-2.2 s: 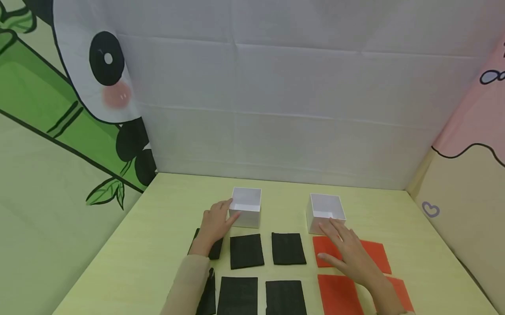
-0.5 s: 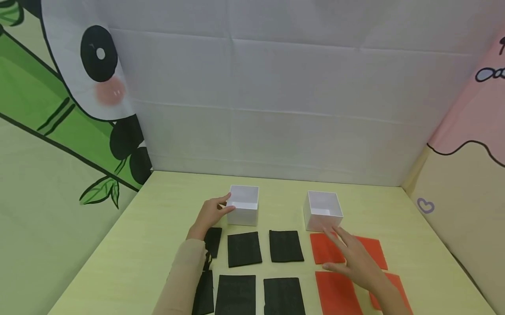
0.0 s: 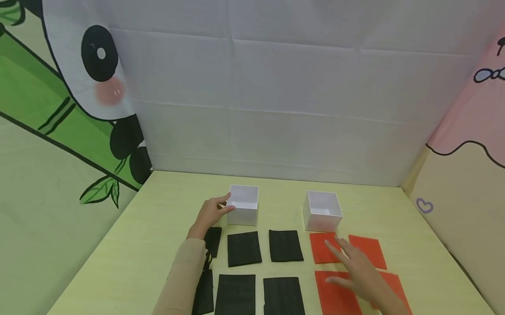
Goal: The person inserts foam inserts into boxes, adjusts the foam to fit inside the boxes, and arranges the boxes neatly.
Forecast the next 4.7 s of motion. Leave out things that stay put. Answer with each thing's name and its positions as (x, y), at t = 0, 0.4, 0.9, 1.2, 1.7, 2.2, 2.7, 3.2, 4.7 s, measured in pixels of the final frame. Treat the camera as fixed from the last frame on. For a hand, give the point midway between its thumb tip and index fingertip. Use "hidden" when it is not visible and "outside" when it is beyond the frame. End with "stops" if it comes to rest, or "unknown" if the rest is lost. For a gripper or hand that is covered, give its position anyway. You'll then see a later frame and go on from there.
red foam square: (338, 293) (338, 293) (338, 293) (338, 293) (338, 293) (337, 292) (336, 292) (337, 287) (314, 257)
right hand: (318, 259) (321, 275) (325, 288) (326, 292) (328, 294) (327, 294) (330, 291) (337, 275) (317, 246)

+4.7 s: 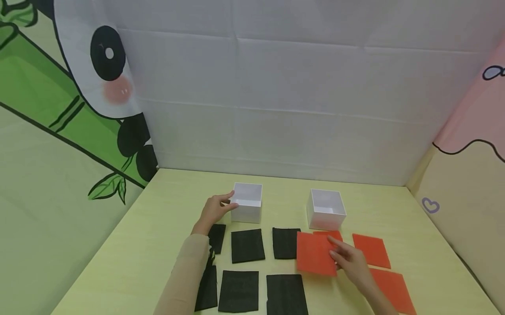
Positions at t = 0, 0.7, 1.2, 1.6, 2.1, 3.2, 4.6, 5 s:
red foam square: (316, 255) (303, 240) (296, 228) (294, 225) (292, 223) (280, 206) (253, 188) (249, 190)
right hand: (320, 244) (307, 232) (301, 220) (299, 218) (298, 216) (286, 200) (258, 181) (254, 182)

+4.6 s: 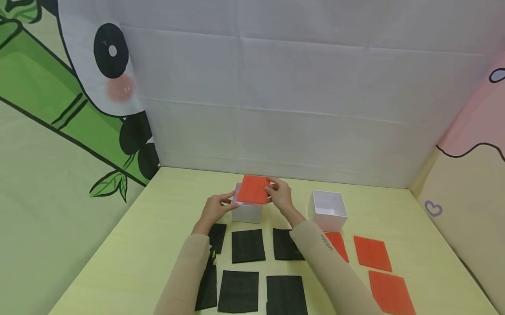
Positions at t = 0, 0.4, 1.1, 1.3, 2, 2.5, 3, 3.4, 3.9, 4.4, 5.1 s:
right hand: (259, 182) (255, 183) (254, 185) (253, 187) (251, 188) (235, 196) (231, 199) (230, 197) (229, 197) (230, 200) (230, 202)

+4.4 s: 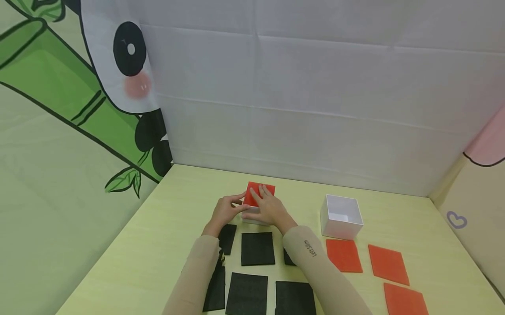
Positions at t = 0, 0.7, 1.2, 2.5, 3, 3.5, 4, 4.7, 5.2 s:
right hand: (240, 202) (240, 204) (245, 203) (268, 210) (278, 218) (291, 228) (307, 239) (330, 260) (347, 272)

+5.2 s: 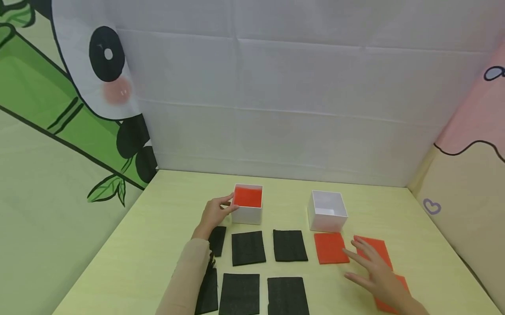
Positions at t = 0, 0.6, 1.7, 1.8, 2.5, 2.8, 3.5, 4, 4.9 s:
red foam square: (392, 294) (392, 294) (392, 294) (392, 294) (392, 294) (396, 294) (393, 294) (395, 292) (373, 275)
right hand: (335, 261) (356, 276) (380, 291) (379, 291) (379, 292) (380, 292) (388, 289) (391, 280) (372, 267)

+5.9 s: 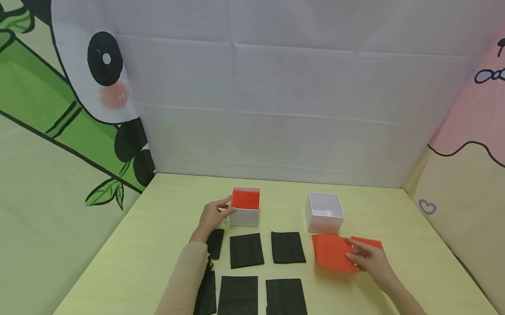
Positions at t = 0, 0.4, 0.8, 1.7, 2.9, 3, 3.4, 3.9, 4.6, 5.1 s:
red foam square: (337, 254) (324, 244) (314, 237) (297, 225) (265, 198) (262, 197) (253, 195) (246, 195) stops
right hand: (337, 246) (325, 238) (316, 230) (300, 218) (268, 192) (266, 190) (256, 188) (249, 189) (248, 189) (250, 194)

